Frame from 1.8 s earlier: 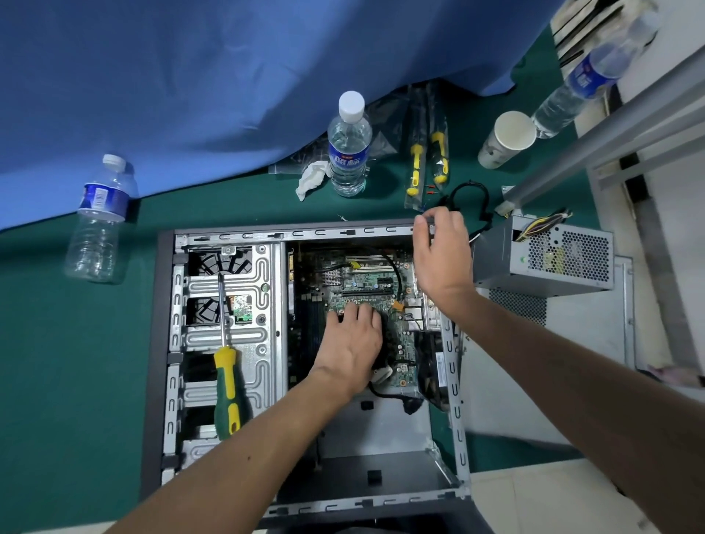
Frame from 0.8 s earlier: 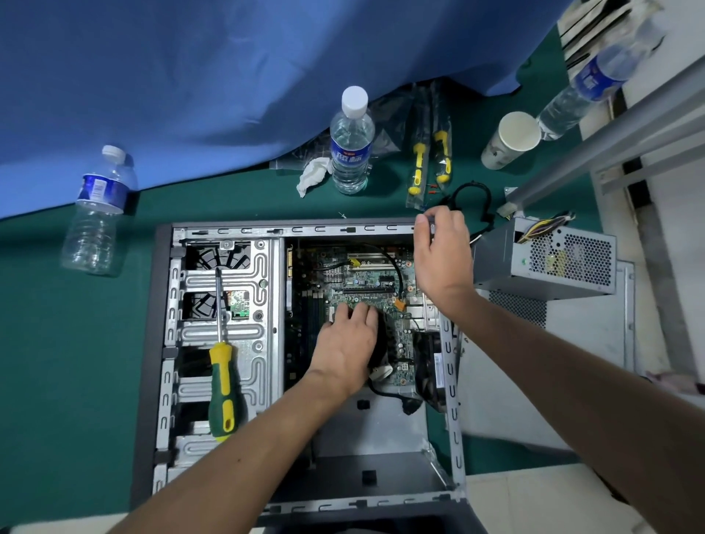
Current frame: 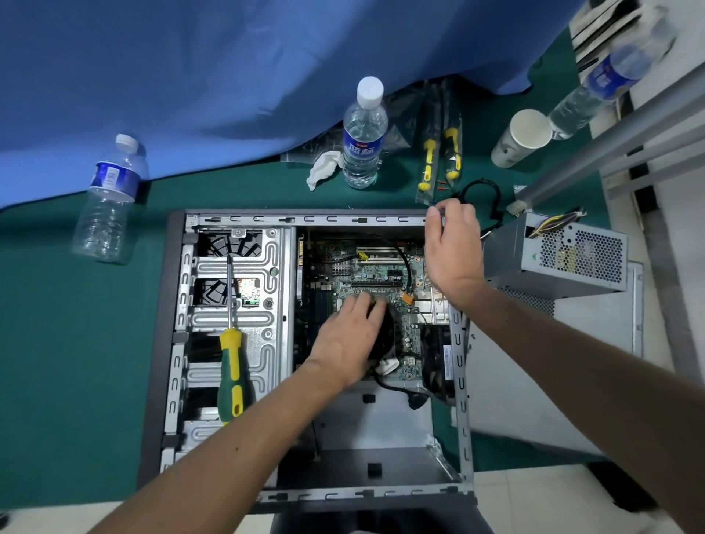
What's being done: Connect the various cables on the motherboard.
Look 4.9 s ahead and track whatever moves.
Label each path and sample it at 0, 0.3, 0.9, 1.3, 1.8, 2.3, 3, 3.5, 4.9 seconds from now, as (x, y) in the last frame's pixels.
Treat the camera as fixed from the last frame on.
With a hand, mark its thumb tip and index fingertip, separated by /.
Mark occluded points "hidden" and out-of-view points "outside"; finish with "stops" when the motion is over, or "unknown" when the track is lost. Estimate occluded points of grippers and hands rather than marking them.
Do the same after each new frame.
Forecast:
black cable with port connector: (415, 400) (415, 400) (415, 400) (415, 400) (415, 400) (415, 400) (415, 400) (415, 400) (410, 374)
left hand: (367, 356)/(378, 291) (362, 353)/(371, 293) (368, 352)/(372, 287) (369, 352)/(374, 289) (369, 354)/(367, 292) (343, 351)/(354, 302) (334, 351)/(338, 345) (330, 347)/(337, 346) (383, 381)/(392, 380)
right hand: (435, 209)/(434, 214) (435, 209)/(433, 215) (435, 208)/(433, 214) (434, 208)/(433, 216) (435, 207)/(434, 215) (435, 207)/(435, 213) (436, 205)/(436, 211) (432, 209)/(437, 206) (424, 278)/(450, 237)

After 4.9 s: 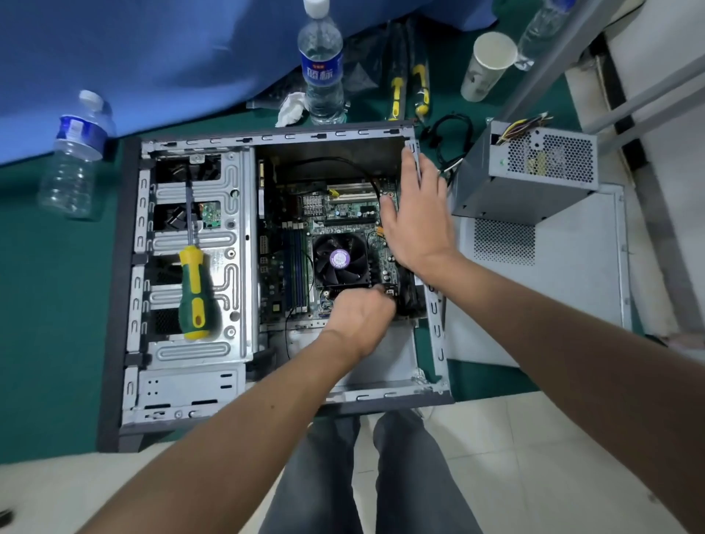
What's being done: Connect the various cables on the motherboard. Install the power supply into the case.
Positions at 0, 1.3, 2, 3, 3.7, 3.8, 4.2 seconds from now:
yellow and green screwdriver: (192, 259) (230, 263) (487, 227) (459, 262) (460, 268) stops
black cable with port connector: (383, 295) (392, 323) (392, 314) hidden hidden hidden hidden
left hand: (360, 310)/(370, 311) (226, 269)/(208, 249) (387, 317)/(375, 300) (395, 300)/(379, 300) (388, 294)/(381, 305) (391, 291)/(380, 303) (397, 292)/(387, 308)
right hand: (388, 191)/(411, 145) (382, 228)/(392, 191) (472, 254)/(484, 260) (455, 284)/(459, 289) (455, 288)/(461, 294) stops

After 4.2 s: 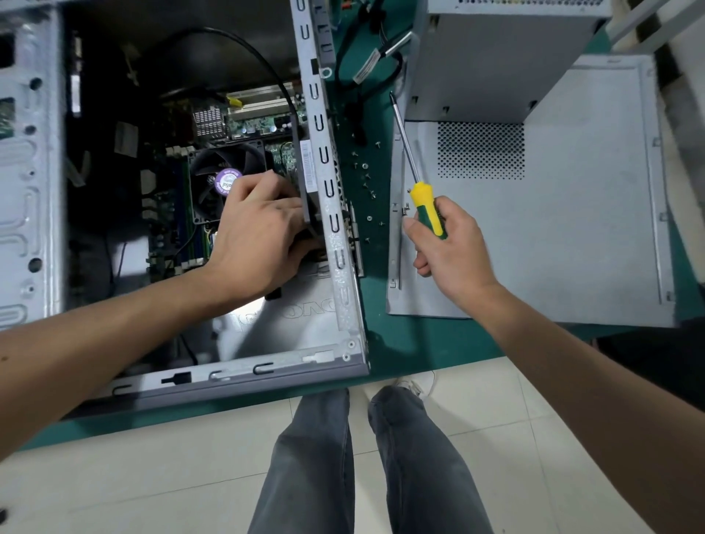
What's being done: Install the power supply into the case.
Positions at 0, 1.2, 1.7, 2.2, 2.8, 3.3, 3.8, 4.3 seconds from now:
yellow and green screwdriver: (421, 192) (409, 182) (409, 187) (412, 186) (408, 189) (429, 174) (388, 183) (395, 184)
left hand: (313, 221)/(300, 244) (318, 227)/(299, 234) (319, 229)/(303, 235) (316, 226)/(297, 240) (317, 228)/(296, 234) (319, 229)/(297, 226) (310, 220)/(290, 228) (311, 223)/(290, 230)
right hand: (410, 217)/(419, 229) (406, 205)/(412, 215) (408, 206)/(420, 220) (406, 208)/(422, 212) (411, 207)/(417, 211) (425, 192)/(436, 205) (370, 214)/(372, 221) (362, 215)/(363, 213)

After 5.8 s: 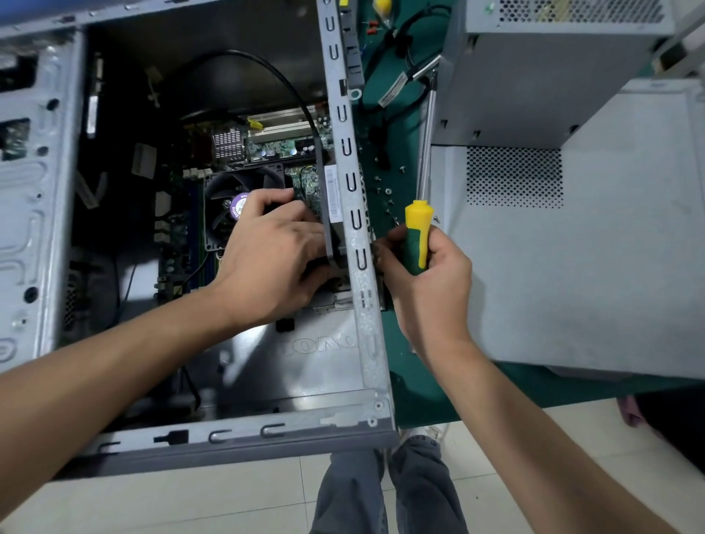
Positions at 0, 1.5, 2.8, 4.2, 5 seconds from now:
yellow and green screwdriver: (419, 212) (410, 207) (418, 215) (480, 225) (481, 244)
left hand: (341, 254)/(335, 257) (332, 250)/(316, 260) (323, 244)/(307, 254) (324, 254)/(306, 262) (325, 247)/(301, 259)
right hand: (374, 244)/(386, 242) (378, 244)/(387, 244) (377, 244)/(389, 243) (509, 215)/(486, 219) (503, 233)/(488, 238)

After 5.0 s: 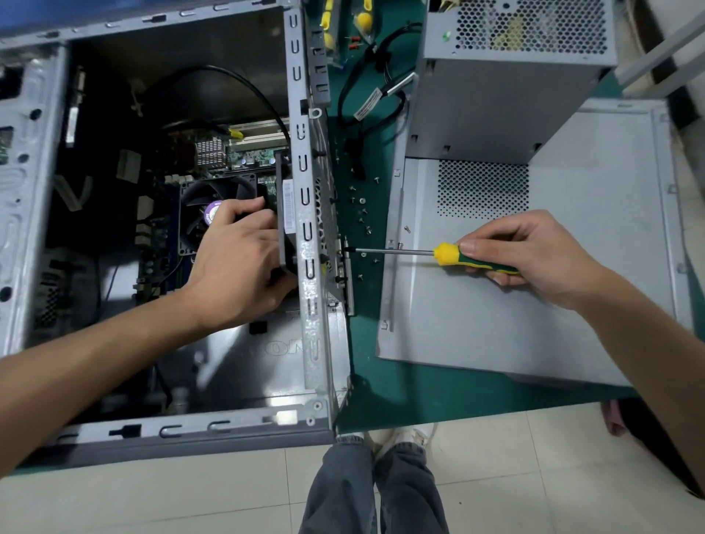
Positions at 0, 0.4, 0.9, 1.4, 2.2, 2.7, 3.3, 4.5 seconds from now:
right hand: (464, 245)/(453, 249) (462, 247)/(452, 250) (465, 246)/(452, 248) (464, 245)/(453, 249) (464, 245)/(453, 251) (465, 244)/(452, 249) (475, 225)/(474, 230) (494, 225)/(501, 222)

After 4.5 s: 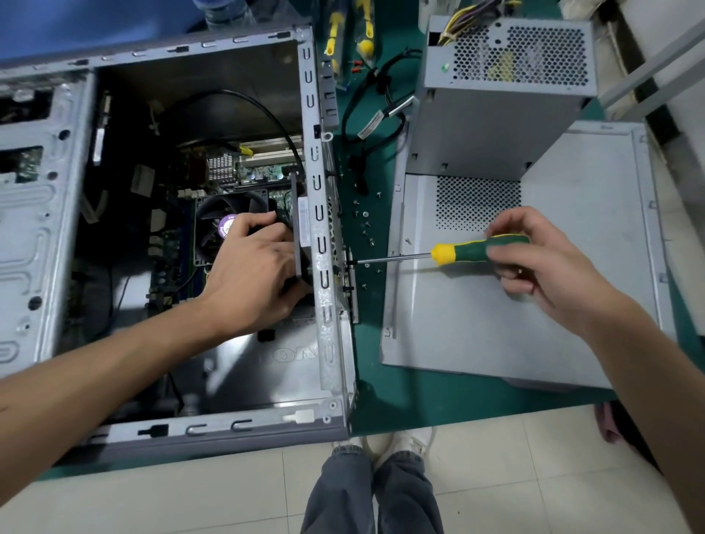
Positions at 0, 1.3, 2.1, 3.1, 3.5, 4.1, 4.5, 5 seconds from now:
left hand: (302, 275)/(283, 284) (305, 278)/(301, 274) (306, 278)/(305, 273) (307, 280)/(312, 275) (309, 282)/(315, 277) (307, 281)/(308, 275) (296, 291)/(305, 278) (300, 288)/(311, 276)
right hand: (487, 238)/(494, 236) (486, 235)/(486, 239) (481, 228)/(488, 249) (486, 231)/(486, 242) (487, 222)/(483, 249) (482, 242)/(489, 240) (483, 230)/(486, 249) (481, 230)/(482, 242)

